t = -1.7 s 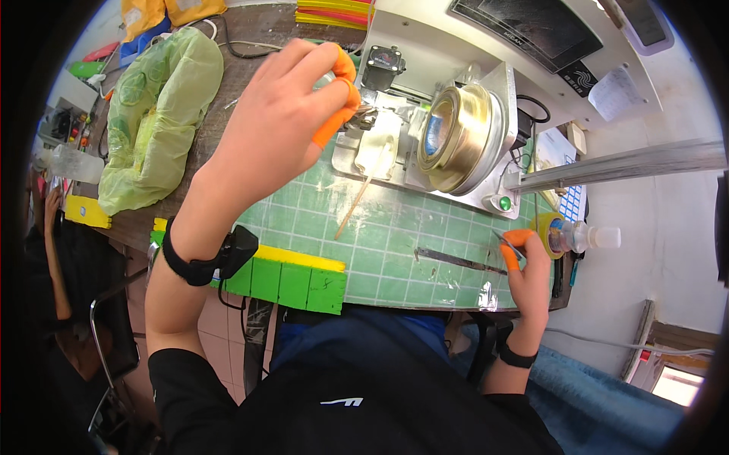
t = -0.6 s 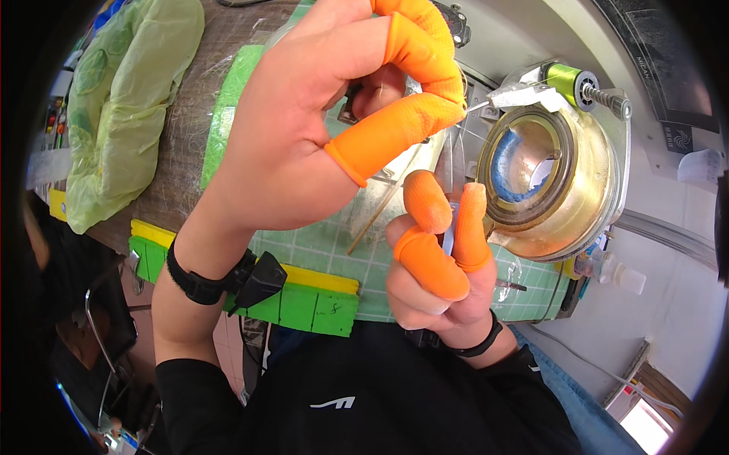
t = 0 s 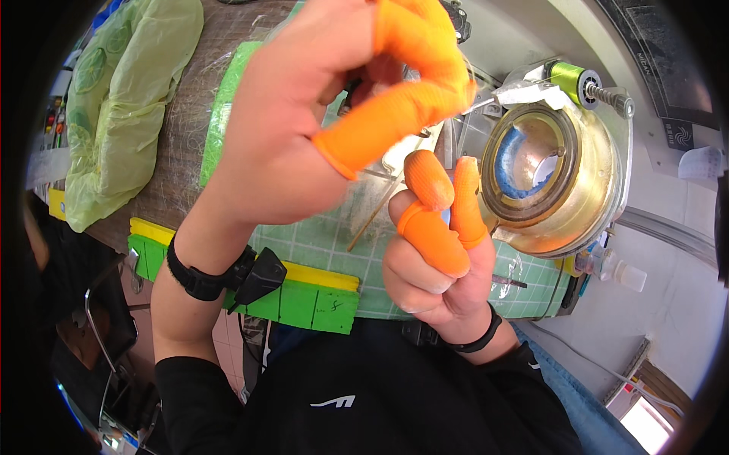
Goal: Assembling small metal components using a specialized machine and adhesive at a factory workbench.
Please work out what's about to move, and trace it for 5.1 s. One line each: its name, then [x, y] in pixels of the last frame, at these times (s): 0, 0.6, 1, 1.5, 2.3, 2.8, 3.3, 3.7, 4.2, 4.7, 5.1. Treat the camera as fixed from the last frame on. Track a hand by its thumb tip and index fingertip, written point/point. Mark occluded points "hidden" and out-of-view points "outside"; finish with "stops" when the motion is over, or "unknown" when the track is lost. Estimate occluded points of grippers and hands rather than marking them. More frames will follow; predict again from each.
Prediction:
blue thread snips: [449, 188] [469, 289] [505, 254] [489, 253] stops
small white glue bottle with needle tip: [631, 276] [631, 276] [631, 276] [631, 276] [631, 276] [631, 276] [631, 276] [631, 276] [631, 276] [631, 276] [655, 303]
small metal hook with tied line: hidden hidden [426, 103] [426, 103] [427, 114] [427, 122] [441, 108] [443, 110] [418, 198] hidden hidden
left hand: [425, 100]/[434, 90] [215, 72]/[223, 49] [211, 84]/[240, 56] [124, 294]/[114, 228] [360, 103]/[406, 56] [364, 142]/[397, 118] [422, 118]/[426, 93] [423, 118]/[426, 92] [394, 195]/[416, 186] [402, 149]/[421, 140] [421, 161]/[435, 146]
right hand: [468, 158]/[434, 192] [487, 288]/[447, 299] [492, 267]/[489, 253] [482, 266]/[487, 245] [442, 123]/[444, 110] [446, 124]/[449, 111] [437, 128]/[445, 111] [436, 128]/[447, 110] [407, 200]/[413, 189] [588, 285]/[599, 273] [654, 297]/[658, 282]

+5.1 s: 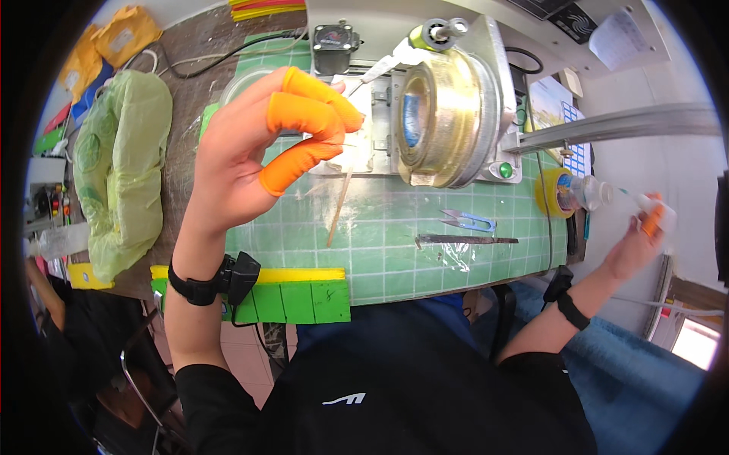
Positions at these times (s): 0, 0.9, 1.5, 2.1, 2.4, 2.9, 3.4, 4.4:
long dark metal tweezers: [467, 240] [467, 240] [467, 240] [467, 240] [467, 240] [467, 240] [512, 281] [464, 161]
small white glue bottle with needle tip: [657, 213] [545, 69] [555, 84] [659, 209] [623, 194] [608, 188] stops
left hand: [329, 149]/[329, 135] [343, 158]/[334, 141] [339, 158]/[335, 140] [281, 148]/[286, 133] [286, 134]/[293, 117] [326, 148]/[330, 132] [332, 153]/[330, 141] [343, 159]/[339, 142]
right hand: [655, 208]/[654, 192] [555, 73]/[546, 26] [592, 102]/[542, 49] [661, 206]/[658, 195] [623, 193]/[622, 183] [475, 253]/[471, 240] [531, 315]/[541, 288] [451, 176]/[448, 134]

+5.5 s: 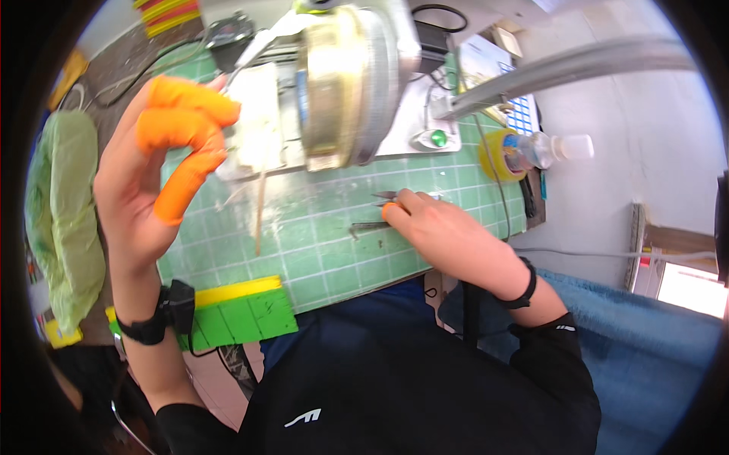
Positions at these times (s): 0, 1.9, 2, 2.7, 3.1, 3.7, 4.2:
small metal hook with tied line: hidden [289, 430] [291, 430] [273, 416] [271, 419] [268, 424] [245, 399]
left hand: [224, 163]/[216, 153] [277, 428]/[265, 439] [277, 429]/[267, 440] [261, 405]/[249, 418] [264, 410]/[243, 420] [267, 420]/[242, 419] [253, 415]/[207, 402]
right hand: [415, 235]/[403, 221] outside/[275, 404] outside/[271, 406] [284, 431]/[255, 397] [273, 416]/[262, 404] [285, 439]/[260, 410] [276, 403]/[253, 396]

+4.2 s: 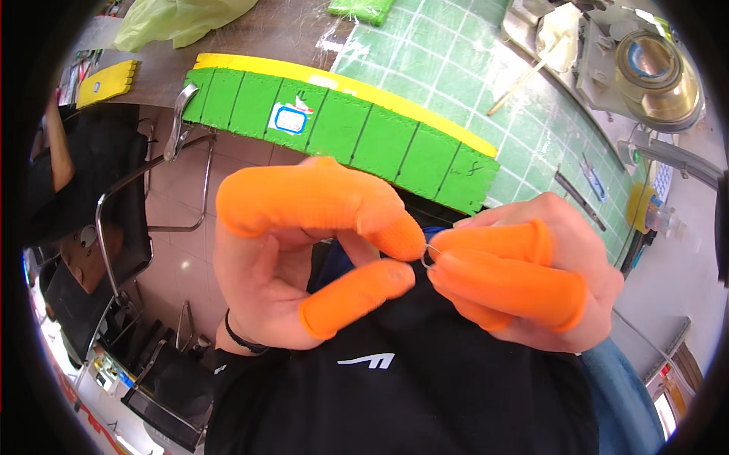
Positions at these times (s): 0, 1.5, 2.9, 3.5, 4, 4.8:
small metal hook with tied line: [427, 257] hidden [339, 175] hidden hidden hidden
left hand: [405, 294]/[372, 224] [270, 219]/[268, 202] [326, 182]/[328, 166] [227, 148]/[180, 98] outside outside
right hand: [444, 289]/[458, 257] [376, 184]/[338, 160] [383, 177]/[369, 134] [451, 209]/[455, 138] [560, 360]/[576, 329] [557, 203]/[551, 166]

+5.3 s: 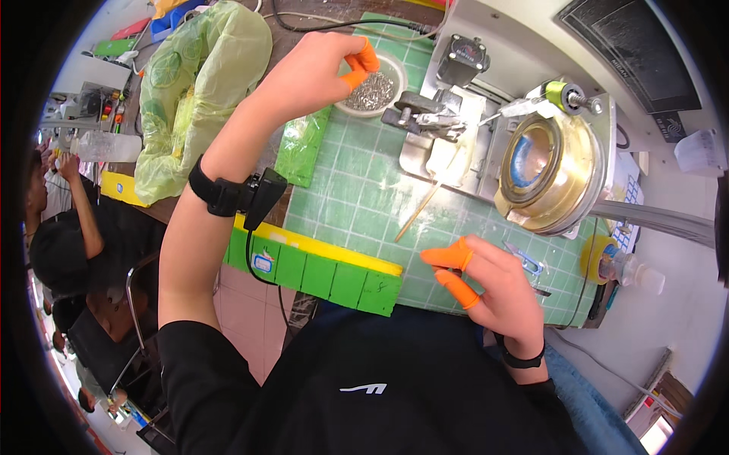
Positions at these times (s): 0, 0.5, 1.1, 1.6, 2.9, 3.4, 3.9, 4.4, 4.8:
small bare metal hook: hidden [369, 70] [421, 220] [440, 212] [457, 126] [460, 122] [460, 122] [460, 122] hidden
left hand: [362, 71]/[369, 63] [357, 67]/[362, 61] [389, 227]/[407, 212] [411, 208]/[424, 189] [423, 145]/[447, 116] [410, 148]/[442, 130] [417, 134]/[448, 125] [422, 142]/[442, 133] [355, 162]/[373, 130]
right hand: [442, 280]/[435, 257] [441, 273]/[437, 250] [416, 236]/[427, 221] [438, 231]/[449, 219] [463, 134]/[474, 127] [462, 133]/[474, 125] [469, 137]/[473, 122] [483, 183]/[458, 172] [492, 276]/[495, 277]

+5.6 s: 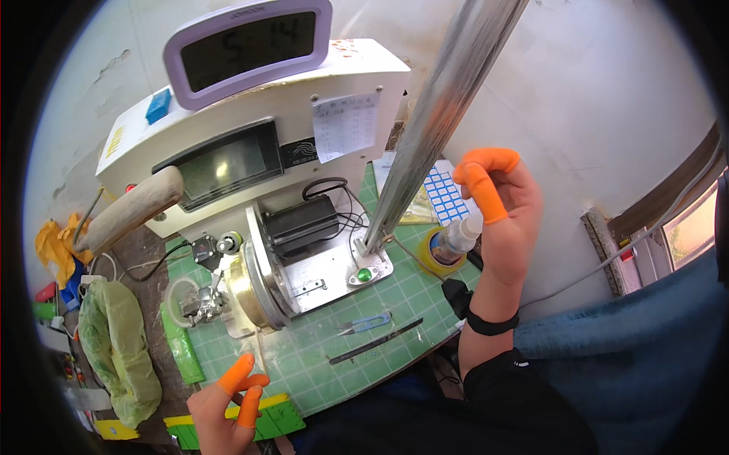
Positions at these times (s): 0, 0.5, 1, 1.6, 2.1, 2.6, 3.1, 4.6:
left hand: [253, 386]/[249, 356] [258, 385]/[253, 358] [233, 395]/[225, 371] [219, 404]/[208, 377] [228, 394]/[218, 369] [235, 383]/[223, 359] [228, 397]/[217, 369] [285, 423]/[278, 411]
right hand: [467, 172]/[470, 160] [478, 189]/[480, 181] [475, 218]/[471, 212] [508, 214]/[501, 201] [434, 175]/[458, 158] [383, 211]/[415, 197] [419, 236]/[421, 231] [338, 385]/[329, 363]

